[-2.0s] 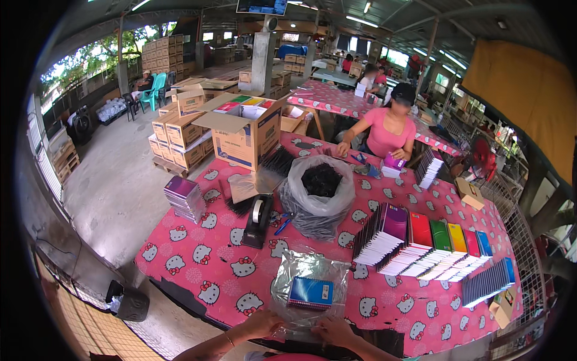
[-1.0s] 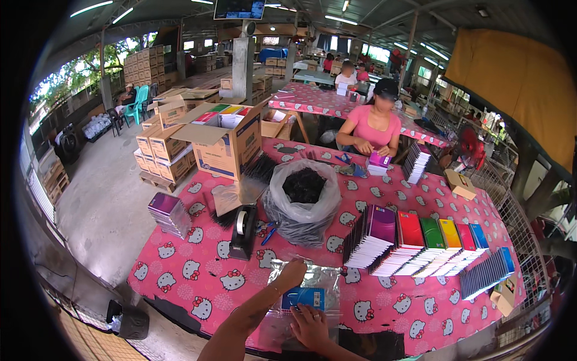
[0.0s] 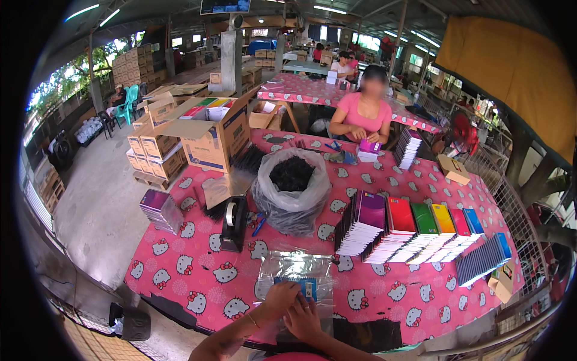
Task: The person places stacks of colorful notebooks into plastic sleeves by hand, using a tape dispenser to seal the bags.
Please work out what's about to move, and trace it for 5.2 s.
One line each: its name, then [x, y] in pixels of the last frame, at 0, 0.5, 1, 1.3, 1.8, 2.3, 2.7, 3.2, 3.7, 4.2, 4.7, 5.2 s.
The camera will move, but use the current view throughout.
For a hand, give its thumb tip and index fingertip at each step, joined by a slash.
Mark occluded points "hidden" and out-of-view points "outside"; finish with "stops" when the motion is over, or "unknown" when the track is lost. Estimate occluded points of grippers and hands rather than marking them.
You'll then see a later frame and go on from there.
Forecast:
stack of spiral notebooks with blue and purple covers: [298, 291] [297, 291] [295, 289] [292, 291] [293, 291] [293, 291] [295, 290] [293, 290] [295, 284] [292, 283] [286, 283] [284, 283]
clear plastic sleeve: [298, 287] [296, 288] [295, 287] [292, 288] [293, 288] [293, 286] [295, 287] [293, 286] [297, 283] [292, 281] [286, 281] [285, 282]
left hand: [295, 295]/[297, 291] [294, 297]/[297, 291] [298, 303]/[298, 290] [252, 281]/[245, 268] [226, 234]/[226, 235] [244, 253]/[243, 255] [289, 286]/[287, 291] [291, 296]/[277, 293] [277, 297]/[277, 283] [236, 252]/[224, 239] [241, 244]/[224, 237] [242, 244]/[225, 238]
right hand: [286, 316]/[287, 304] [288, 314]/[293, 296] [305, 305]/[303, 290] [304, 307]/[302, 293] [304, 307]/[303, 295] [301, 308]/[301, 296] [303, 308]/[303, 295] [299, 306]/[301, 289] [314, 253]/[302, 266] [301, 292]/[300, 283] [287, 293]/[286, 286] [283, 294]/[283, 289]

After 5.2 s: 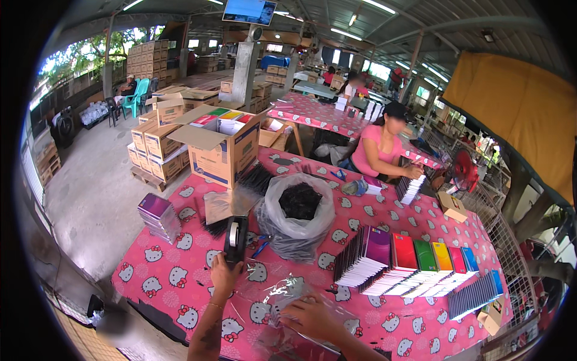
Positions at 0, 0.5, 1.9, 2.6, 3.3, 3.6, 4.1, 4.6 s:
left hand: [241, 264]/[224, 255] [242, 264]/[225, 255] [276, 308]/[279, 300] [293, 298]/[294, 278] [277, 318]/[281, 303] [280, 313]/[280, 306] [288, 299]/[281, 294] [223, 255]/[219, 253]
right hand: [285, 320]/[285, 315] [283, 319]/[284, 313] [280, 321]/[280, 307] [294, 326]/[288, 313] [290, 317]/[287, 302] [286, 315]/[285, 306] [288, 303]/[291, 289] [286, 304]/[286, 291]

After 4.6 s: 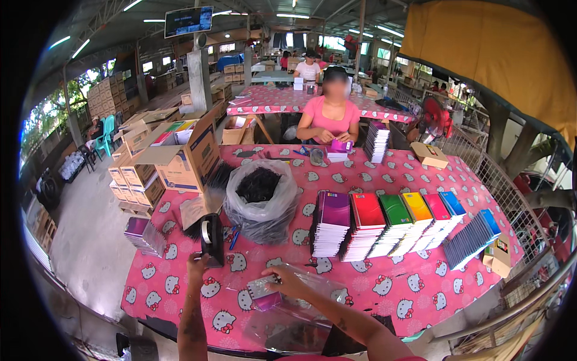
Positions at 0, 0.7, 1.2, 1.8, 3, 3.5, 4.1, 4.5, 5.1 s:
stack of spiral notebooks with blue and purple covers: [265, 292] [264, 292] [266, 293] [273, 302] [280, 297] [276, 298] [289, 295] stops
clear plastic sleeve: [265, 291] [263, 291] [266, 291] [273, 300] [280, 296] [276, 297] [289, 293] stops
left hand: [205, 254]/[203, 254] [199, 273]/[197, 275] [262, 279]/[256, 269] [274, 295]/[259, 274] [211, 258]/[213, 258] [268, 291]/[272, 283] [290, 286]/[294, 277] [283, 288]/[280, 275] [284, 298]/[286, 289]
right hand: [266, 286]/[264, 274] [266, 284]/[267, 270] [269, 282]/[273, 267] [288, 308]/[288, 300] [275, 300]/[275, 291] [272, 302]/[274, 290] [295, 312]/[288, 295] [288, 286]/[285, 278] [295, 299]/[293, 284]

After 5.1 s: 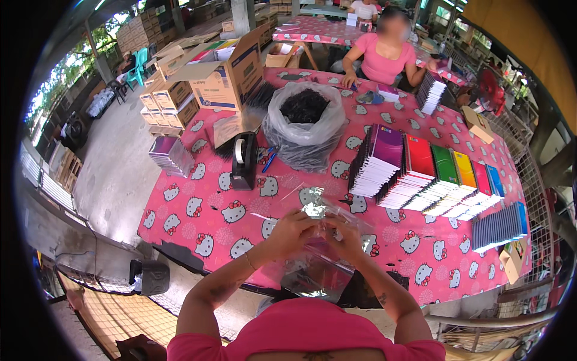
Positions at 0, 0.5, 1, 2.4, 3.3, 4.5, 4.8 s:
stack of spiral notebooks with blue and purple covers: [319, 235] [313, 229] [313, 227] [181, 304] outside [174, 330] [186, 294]
clear plastic sleeve: [319, 233] [313, 228] [313, 227] [181, 304] outside [174, 330] [186, 294]
left hand: [313, 233]/[317, 223] [262, 180]/[249, 172] [226, 186]/[227, 187] [177, 308]/[174, 303] outside [169, 333]/[175, 328] [178, 294]/[189, 286]
right hand: [323, 236]/[325, 219] [320, 224]/[324, 210] [321, 224]/[324, 213] [163, 298]/[166, 287] outside [161, 322]/[168, 319] [243, 245]/[252, 224]

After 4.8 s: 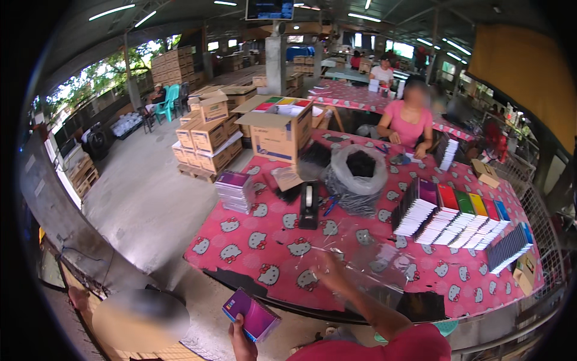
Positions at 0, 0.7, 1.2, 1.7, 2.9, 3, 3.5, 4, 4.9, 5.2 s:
stack of spiral notebooks with blue and purple covers: [251, 316] [231, 223] [230, 178] [238, 173] stops
clear plastic sleeve: [251, 316] [231, 223] [230, 178] [238, 173] stops
stack of assorted colorful spiral notebooks: hidden hidden hidden hidden [475, 266] [475, 266] [456, 280] [463, 275] [466, 274] [469, 272]
clear plastic sleeve: [356, 266] [356, 275] [363, 273] [371, 270] stops
left hand: [239, 317]/[246, 312] [225, 222]/[229, 226] [222, 172]/[220, 191] [372, 191]/[362, 175] [456, 223]/[458, 210] [449, 211]/[452, 201] [462, 272]/[449, 271] [443, 221]/[446, 203] [459, 287]/[461, 270] [460, 215]/[463, 206]
right hand: [312, 272]/[319, 256] [375, 275]/[392, 260] unknown

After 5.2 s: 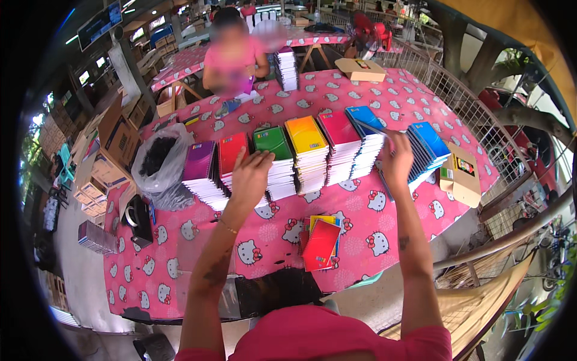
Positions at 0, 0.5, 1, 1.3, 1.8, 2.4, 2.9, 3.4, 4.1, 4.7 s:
stack of assorted colorful spiral notebooks: [322, 243] [329, 245] [316, 249] [316, 249] [324, 241] [218, 279] [190, 280] [196, 281] [213, 255] [211, 256]
purple spiral notebook: [198, 160] [198, 160] [236, 167] [328, 213] [327, 240] hidden hidden hidden hidden hidden
left hand: [270, 165]/[270, 151] [339, 228]/[331, 213] [223, 200]/[224, 182] [204, 193]/[203, 179] [315, 241]/[307, 231] [223, 296]/[214, 275] [204, 294]/[188, 269] [208, 294]/[187, 268] [205, 248]/[200, 256] [200, 281]/[199, 279]
right hand: [386, 147]/[385, 139] [350, 219]/[347, 208] [245, 171]/[247, 157] [335, 202]/[335, 193] [329, 235]/[329, 232] [236, 256]/[236, 252] [202, 293]/[210, 261] [209, 294]/[212, 267] [234, 262]/[237, 241] [237, 285]/[237, 279]

